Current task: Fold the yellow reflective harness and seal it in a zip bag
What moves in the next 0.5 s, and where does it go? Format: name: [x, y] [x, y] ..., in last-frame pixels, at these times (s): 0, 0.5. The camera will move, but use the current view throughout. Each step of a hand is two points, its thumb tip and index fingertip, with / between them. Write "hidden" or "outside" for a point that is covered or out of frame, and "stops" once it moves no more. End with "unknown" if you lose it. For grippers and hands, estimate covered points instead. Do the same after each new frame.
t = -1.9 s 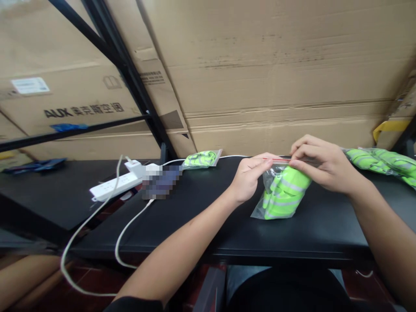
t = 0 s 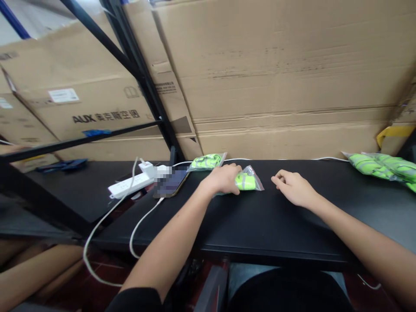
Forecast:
zip bag with folded yellow reflective harness: [243, 181] [213, 155]
left hand: [237, 192]/[242, 175] [213, 155]/[215, 143]
right hand: [273, 178]/[276, 186] [288, 162]/[292, 171]

